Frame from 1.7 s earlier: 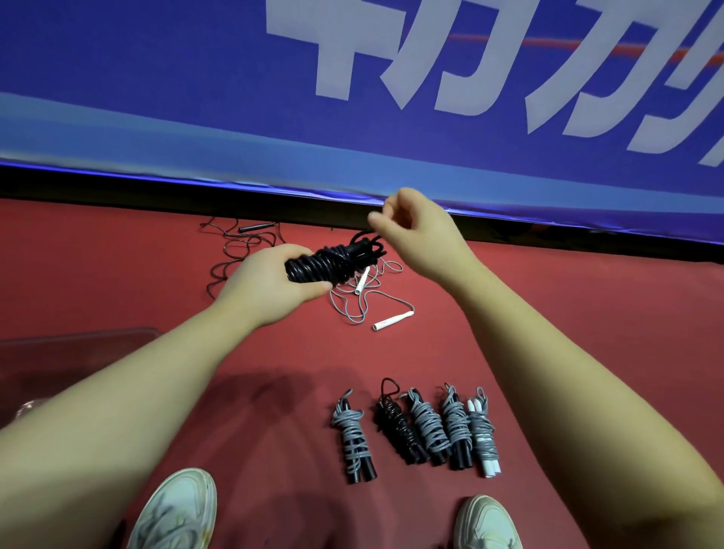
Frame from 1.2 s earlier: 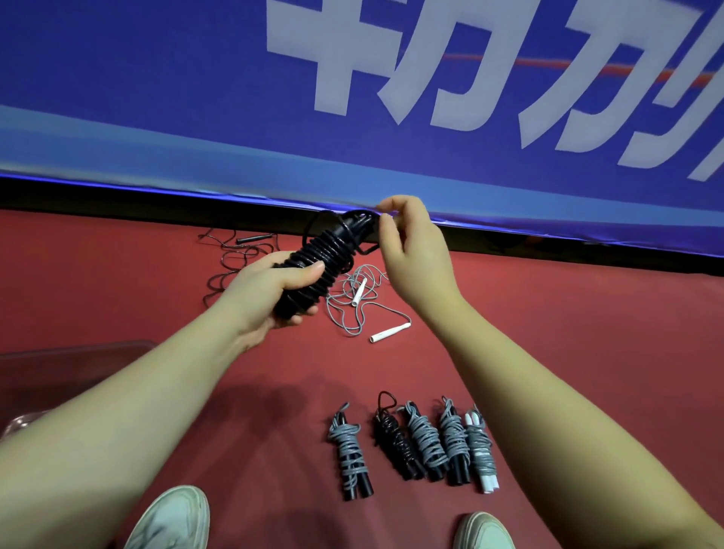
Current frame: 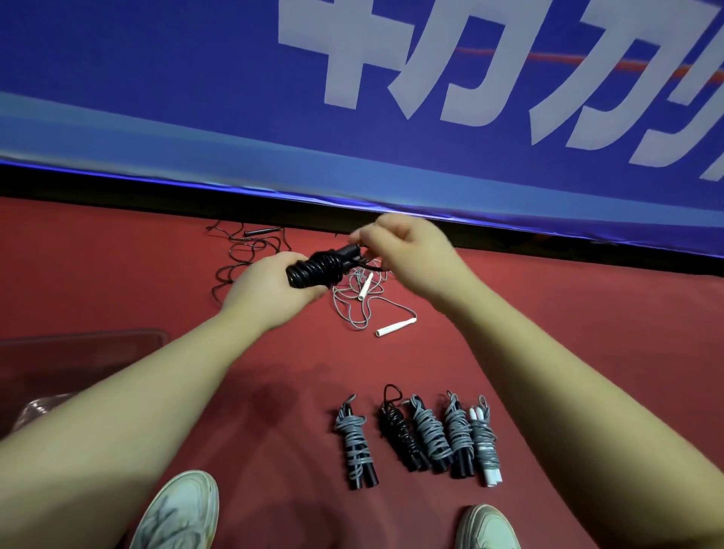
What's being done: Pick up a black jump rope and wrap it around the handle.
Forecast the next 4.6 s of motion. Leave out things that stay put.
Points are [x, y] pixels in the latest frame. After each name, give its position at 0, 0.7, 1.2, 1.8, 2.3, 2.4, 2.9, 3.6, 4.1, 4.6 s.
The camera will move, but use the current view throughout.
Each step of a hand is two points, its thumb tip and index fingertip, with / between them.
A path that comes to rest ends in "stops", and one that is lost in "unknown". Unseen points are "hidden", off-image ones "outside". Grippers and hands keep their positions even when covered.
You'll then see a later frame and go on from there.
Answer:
thick black jump rope: [320, 268] [301, 250] [313, 269] [323, 295] [310, 269] [305, 276] [305, 290] [292, 307] [297, 294] [308, 312]
left hand: [323, 287]/[314, 269] [304, 257]/[311, 260] [301, 288]/[328, 278] [318, 322]/[330, 298] [314, 282]/[314, 279] [311, 286]/[309, 286] [314, 296]/[310, 292] [293, 316]/[284, 294] [293, 302]/[284, 272] [305, 326]/[313, 291]
right hand: [359, 232]/[364, 253] [373, 214]/[380, 237] [355, 234]/[367, 256] [363, 281]/[360, 272] [356, 234]/[352, 244] [365, 250]/[358, 258] [367, 267]/[365, 290] [346, 269]/[355, 282] [331, 316]/[364, 341] [389, 255]/[384, 271]

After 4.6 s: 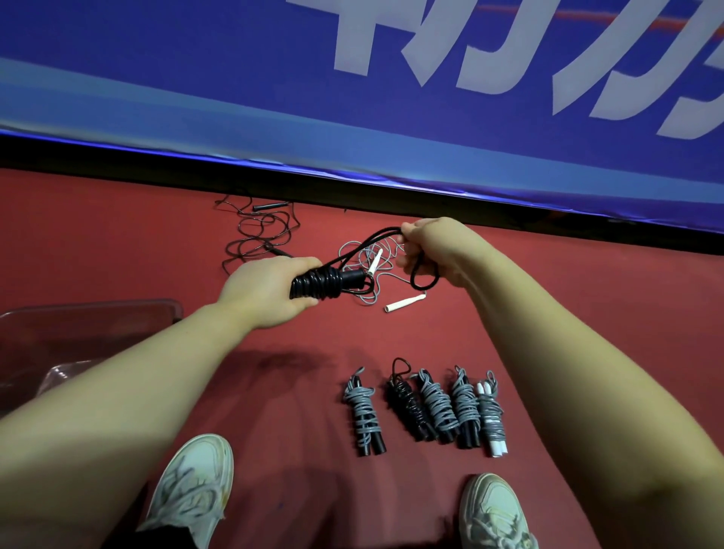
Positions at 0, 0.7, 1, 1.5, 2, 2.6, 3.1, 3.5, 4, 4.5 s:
thick black jump rope: [319, 282] [316, 286] [310, 278] [295, 267] [295, 256] [288, 242] [333, 331] [315, 260] [317, 221] [321, 271]
left hand: [316, 296]/[324, 262] [302, 304]/[309, 278] [293, 295]/[308, 262] [290, 283]/[286, 259] [284, 272]/[291, 232] [298, 261]/[299, 238] [320, 350]/[351, 326] [325, 276]/[333, 257] [326, 253]/[331, 223] [314, 296]/[337, 278]
right hand: [402, 225]/[397, 241] [385, 201]/[374, 225] [420, 195]/[403, 212] [364, 265]/[371, 276] [357, 214]/[357, 212] [351, 276]/[344, 290] [360, 307]/[387, 316] [354, 242]/[343, 231] [360, 202]/[364, 205] [381, 246]/[365, 220]

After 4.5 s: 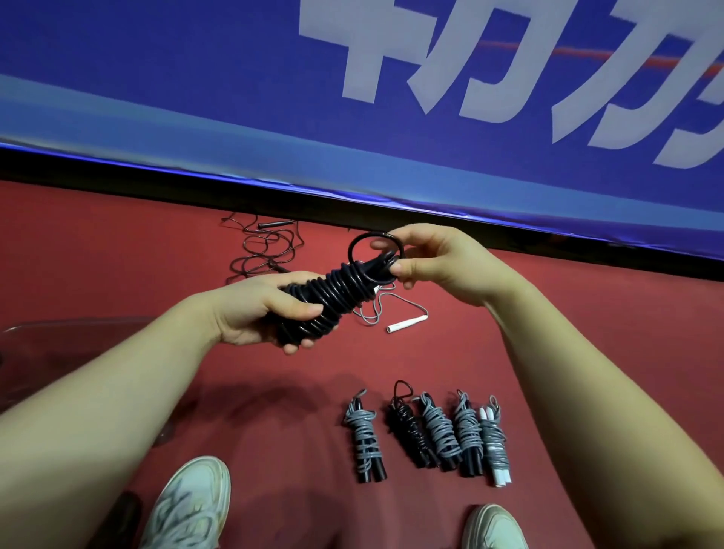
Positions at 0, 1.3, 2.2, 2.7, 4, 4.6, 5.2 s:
thick black jump rope: [330, 297] [328, 247] [346, 255] [346, 256] [348, 247] [356, 262] [348, 248]
left hand: [324, 324]/[345, 303] [330, 269]/[338, 254] [358, 274]/[357, 261] [353, 278]/[351, 263] [343, 255]/[372, 281] [350, 264]/[379, 291] [365, 268]/[357, 261]
right hand: [388, 272]/[374, 248] [372, 233]/[385, 220] [396, 220]/[421, 207] [394, 230]/[393, 211] [409, 193]/[412, 190] [409, 218]/[405, 214] [405, 217]/[390, 190]

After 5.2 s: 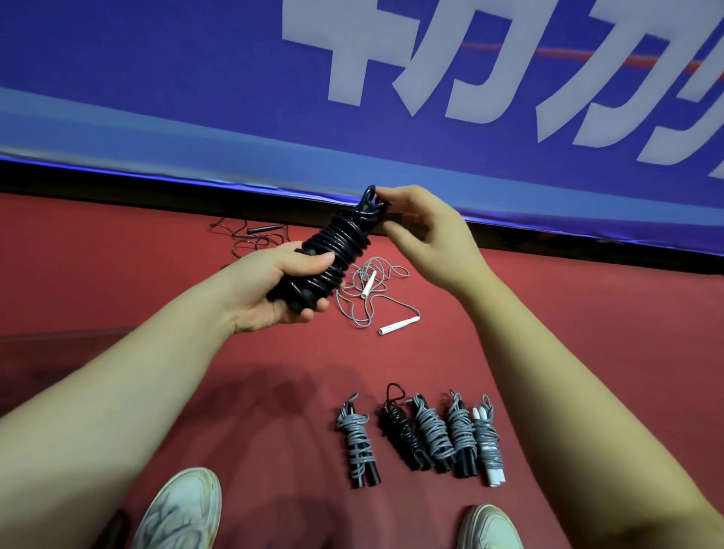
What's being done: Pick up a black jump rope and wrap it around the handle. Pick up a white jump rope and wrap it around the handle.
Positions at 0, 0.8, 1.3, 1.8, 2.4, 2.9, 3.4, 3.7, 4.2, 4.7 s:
thick black jump rope: [329, 254] [343, 258] [328, 329] [322, 429] [339, 443] [338, 435] stops
left hand: [347, 273]/[340, 266] [339, 285]/[334, 257] [329, 350]/[323, 339] [327, 447]/[322, 440] [344, 454]/[335, 448] [357, 352]/[339, 332] [388, 351]/[367, 317] [349, 329]/[334, 308] [353, 308]/[349, 293] [366, 330]/[360, 319]
right hand: [387, 220]/[372, 194] [384, 215]/[383, 212] [333, 321]/[340, 305] [334, 420]/[333, 415] [353, 434]/[349, 423] [382, 351]/[379, 321] [471, 362]/[453, 312] [445, 369]/[436, 342] [405, 328]/[398, 315] [394, 327]/[389, 323]

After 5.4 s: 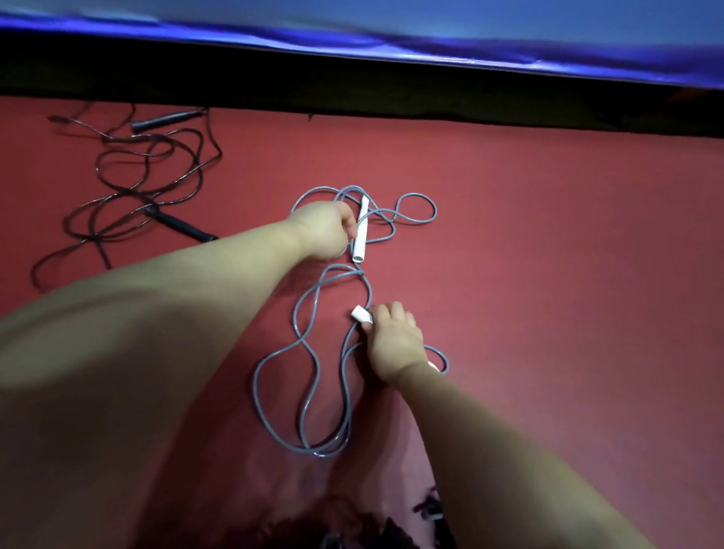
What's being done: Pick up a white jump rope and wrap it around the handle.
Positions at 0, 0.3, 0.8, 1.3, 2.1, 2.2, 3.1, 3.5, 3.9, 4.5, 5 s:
white-handled jump rope with gray cord: [345, 300] [354, 293] [351, 297] [366, 272] hidden hidden hidden hidden hidden hidden hidden
left hand: [337, 235]/[350, 242] [365, 254]/[361, 242] [350, 202]/[348, 206] outside/[365, 12] unknown
right hand: [365, 318]/[373, 313] [366, 314]/[371, 309] [366, 317]/[372, 311] [365, 205]/[411, 133] unknown

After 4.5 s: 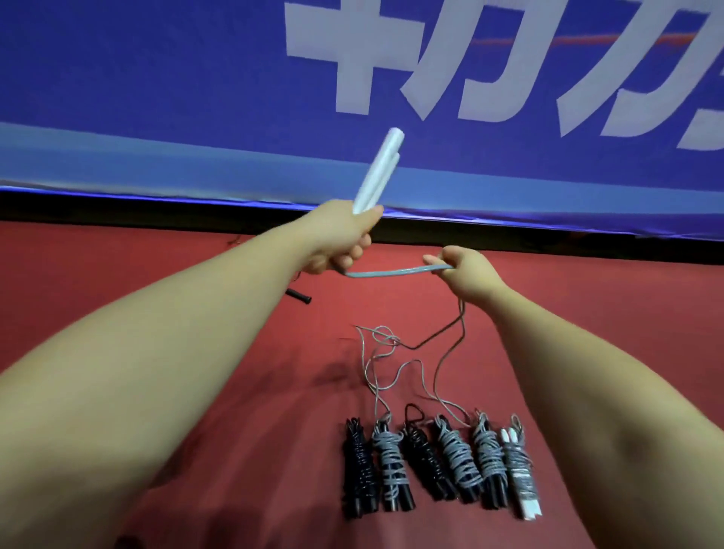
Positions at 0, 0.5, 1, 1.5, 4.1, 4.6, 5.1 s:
white-handled jump rope with gray cord: [368, 249] [346, 253] [349, 261] [365, 262] [370, 317] [375, 322] [370, 329]
left hand: [377, 208]/[369, 224] [333, 207]/[326, 226] [337, 218]/[336, 236] [376, 220]/[383, 245] [381, 310]/[378, 327] [375, 335]/[377, 343] [399, 338]/[385, 338]
right hand: [425, 256]/[442, 273] [453, 249]/[458, 252] [452, 206]/[438, 203] [383, 345]/[363, 308] [391, 287]/[372, 258] [397, 320]/[398, 278] [392, 324]/[388, 287]

